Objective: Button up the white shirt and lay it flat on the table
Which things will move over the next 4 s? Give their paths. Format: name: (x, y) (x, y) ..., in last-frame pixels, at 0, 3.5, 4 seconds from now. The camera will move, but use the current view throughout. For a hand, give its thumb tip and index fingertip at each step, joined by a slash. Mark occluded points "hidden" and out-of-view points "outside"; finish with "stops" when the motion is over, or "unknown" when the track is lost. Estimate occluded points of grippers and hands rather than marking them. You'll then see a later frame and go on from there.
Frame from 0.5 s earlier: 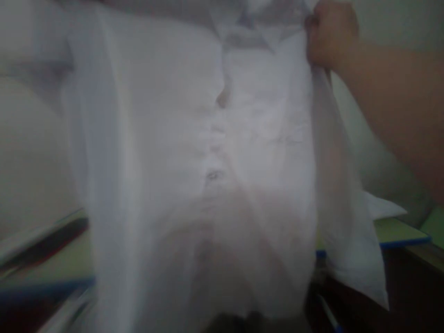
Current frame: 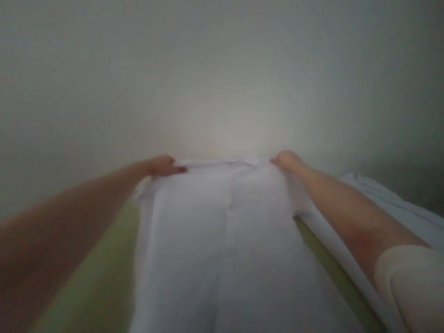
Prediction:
white button-up shirt: (225, 254) (204, 256) (210, 252)
left hand: (189, 172)/(176, 172) (177, 179)/(193, 162) (200, 201)/(207, 194)
right hand: (272, 161)/(280, 162) (256, 166)/(258, 166) (226, 204)/(228, 197)

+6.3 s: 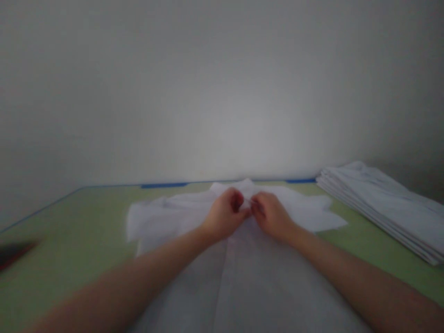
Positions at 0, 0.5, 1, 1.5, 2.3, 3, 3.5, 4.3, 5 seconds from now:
right hand: (252, 206)/(252, 207) (250, 207)/(250, 209) (248, 213)/(249, 212) (250, 215)/(258, 217) (249, 209)/(252, 210) (251, 208)/(247, 207) (249, 209)/(245, 210) (247, 210)/(249, 213) (247, 207)/(247, 209)

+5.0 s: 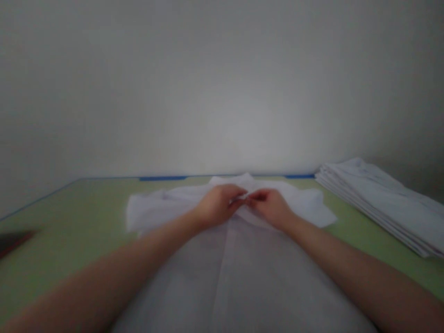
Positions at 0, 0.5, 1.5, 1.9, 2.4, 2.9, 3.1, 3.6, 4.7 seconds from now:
left hand: (244, 202)/(248, 196) (244, 199)/(246, 198) (243, 198)/(242, 198) (243, 199)/(245, 197) (235, 204)/(233, 195) (248, 199)/(247, 190) (245, 194)/(242, 194) (246, 195)/(240, 189) (241, 195)/(241, 190)
right hand: (246, 201)/(245, 202) (247, 198)/(246, 199) (246, 197)/(246, 202) (247, 201)/(249, 190) (263, 186)/(261, 177) (250, 201)/(250, 184) (253, 198)/(245, 188) (249, 203)/(250, 189) (251, 207)/(252, 211)

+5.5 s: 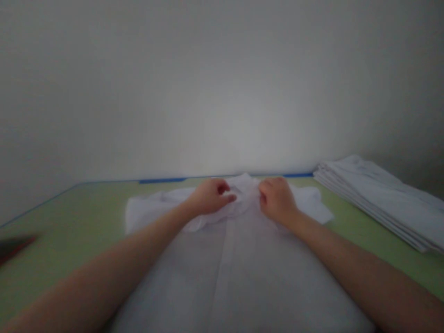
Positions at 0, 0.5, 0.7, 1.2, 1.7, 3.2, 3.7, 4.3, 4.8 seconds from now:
left hand: (236, 200)/(230, 193) (222, 218)/(235, 196) (229, 221)/(233, 205) (236, 212)/(231, 211) (231, 212)/(233, 210) (240, 208)/(236, 203) (243, 196)/(248, 196) (244, 197)/(244, 200) (242, 197)/(242, 200)
right hand: (264, 197)/(261, 197) (246, 215)/(249, 208) (241, 214)/(246, 208) (246, 206)/(249, 203) (246, 218)/(238, 205) (245, 211)/(239, 208) (248, 197)/(245, 196) (253, 197)/(248, 196) (250, 199)/(249, 198)

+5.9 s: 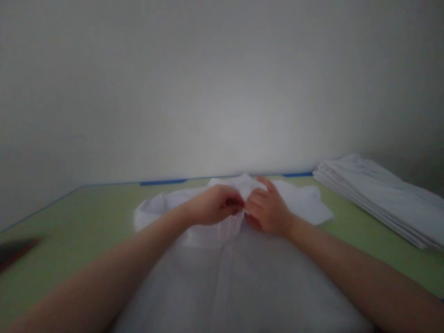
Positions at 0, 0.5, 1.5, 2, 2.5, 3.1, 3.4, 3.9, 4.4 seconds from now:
left hand: (238, 208)/(240, 211) (239, 205)/(239, 209) (241, 213)/(240, 216) (240, 213)/(240, 214) (242, 208)/(240, 208) (234, 210)/(239, 198) (223, 202)/(223, 200) (233, 206)/(234, 199) (235, 203)/(233, 200)
right hand: (245, 214)/(248, 214) (249, 209)/(248, 210) (246, 216)/(248, 219) (245, 214)/(244, 216) (254, 205)/(251, 197) (256, 202)/(255, 202) (248, 204)/(247, 201) (248, 201)/(248, 202) (250, 201)/(251, 205)

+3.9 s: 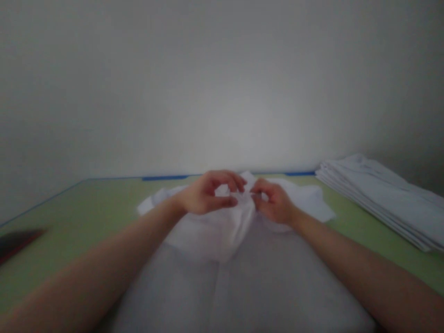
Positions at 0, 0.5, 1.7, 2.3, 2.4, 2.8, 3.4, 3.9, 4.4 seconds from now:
left hand: (236, 203)/(236, 196) (237, 200)/(235, 197) (243, 203)/(236, 201) (240, 205)/(233, 202) (238, 205)/(233, 200) (241, 211)/(245, 192) (239, 198)/(243, 194) (244, 200)/(246, 190) (219, 227)/(225, 211)
right hand: (251, 199)/(250, 200) (252, 198)/(253, 203) (252, 197)/(259, 194) (252, 192)/(255, 191) (251, 196)/(249, 192) (250, 200)/(251, 203) (252, 199)/(258, 199) (257, 183)/(255, 177) (270, 185)/(267, 187)

